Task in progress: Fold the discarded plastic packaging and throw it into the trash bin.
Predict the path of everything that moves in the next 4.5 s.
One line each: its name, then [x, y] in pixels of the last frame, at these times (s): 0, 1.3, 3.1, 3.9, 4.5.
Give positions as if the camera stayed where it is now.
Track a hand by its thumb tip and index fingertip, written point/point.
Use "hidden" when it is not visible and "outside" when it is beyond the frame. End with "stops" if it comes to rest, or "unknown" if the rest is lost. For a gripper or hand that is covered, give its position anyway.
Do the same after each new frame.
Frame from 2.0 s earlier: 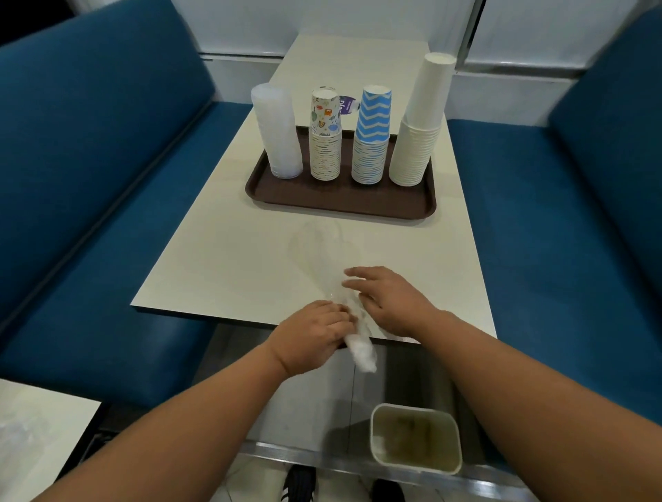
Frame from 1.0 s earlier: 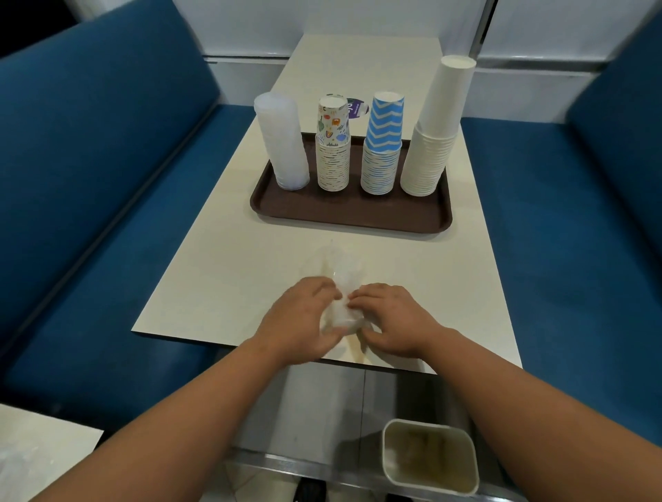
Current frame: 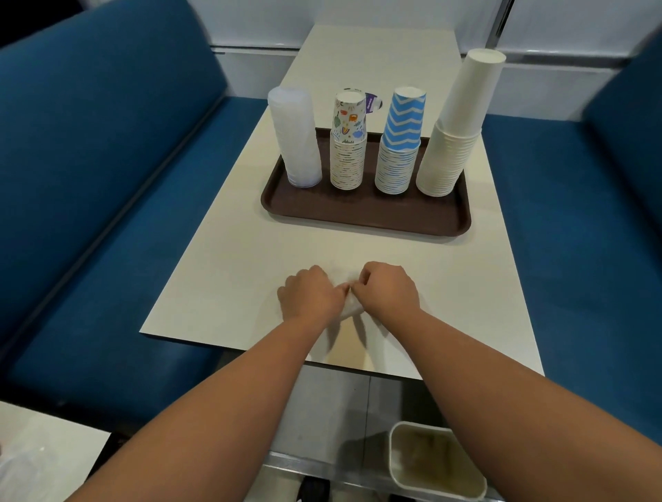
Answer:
clear plastic wrapper: [349, 294] [457, 351] [403, 463] [404, 453] [404, 453]
left hand: [344, 279]/[322, 282] [455, 353]/[441, 337] [413, 455]/[411, 452] [418, 482]/[405, 465] outside
right hand: [357, 281]/[364, 284] [472, 353]/[462, 350] [463, 431]/[465, 417] [434, 460]/[423, 428] outside

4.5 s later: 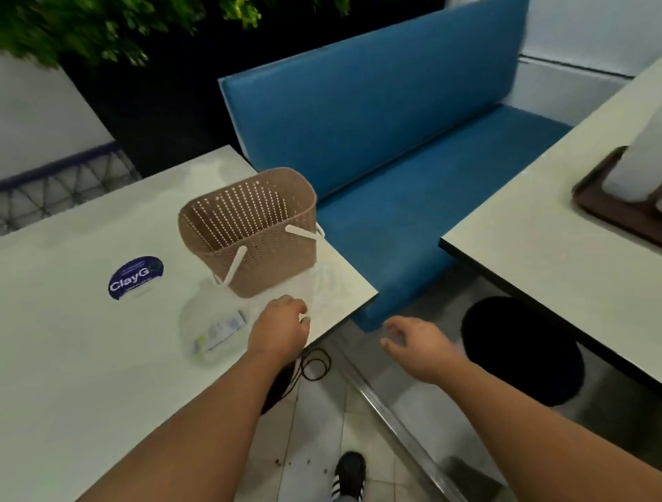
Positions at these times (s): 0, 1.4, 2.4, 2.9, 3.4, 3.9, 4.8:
clear plastic sleeve with yellow label: [215, 326] [620, 281] outside outside outside outside [654, 268]
left hand: [305, 315]/[303, 308] [555, 261]/[564, 262] [601, 285]/[601, 294] [603, 281]/[583, 275] [630, 324]/[620, 312] [628, 271]/[615, 274] [595, 225]/[582, 226]
right hand: [381, 340]/[383, 325] outside outside outside outside outside outside

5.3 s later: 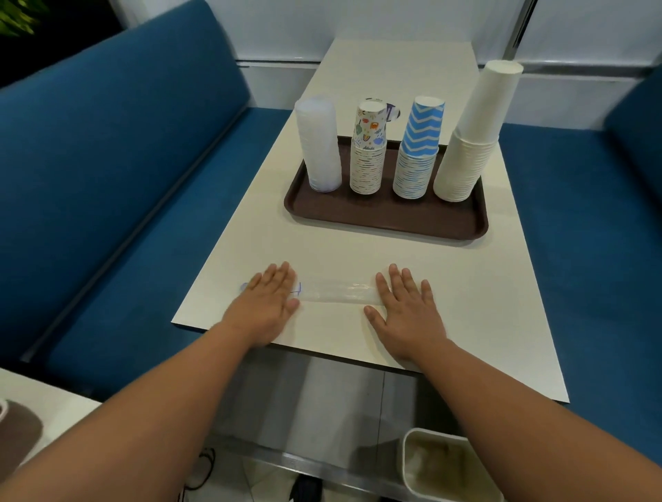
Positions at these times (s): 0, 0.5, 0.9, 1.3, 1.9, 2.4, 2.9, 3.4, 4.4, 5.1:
clear plastic sleeve with yellow label: [323, 290] [353, 310] [351, 299] [344, 285] [343, 284] [342, 290] [349, 276] [352, 285] [432, 335] [444, 481]
left hand: [294, 296]/[288, 268] [376, 364]/[370, 317] [345, 331]/[350, 330] [336, 292]/[331, 287] [355, 330]/[347, 306] [341, 294]/[342, 285] [348, 289]/[342, 284] [343, 280]/[346, 292] [424, 330]/[429, 327] [435, 476]/[435, 462]
right hand: [369, 304]/[381, 269] [399, 298]/[387, 267] [373, 326]/[349, 315] [372, 323]/[353, 312] [360, 305]/[336, 290] [348, 310]/[346, 288] [355, 305]/[347, 287] [365, 289]/[363, 287] [429, 326]/[421, 311] [512, 484]/[505, 480]

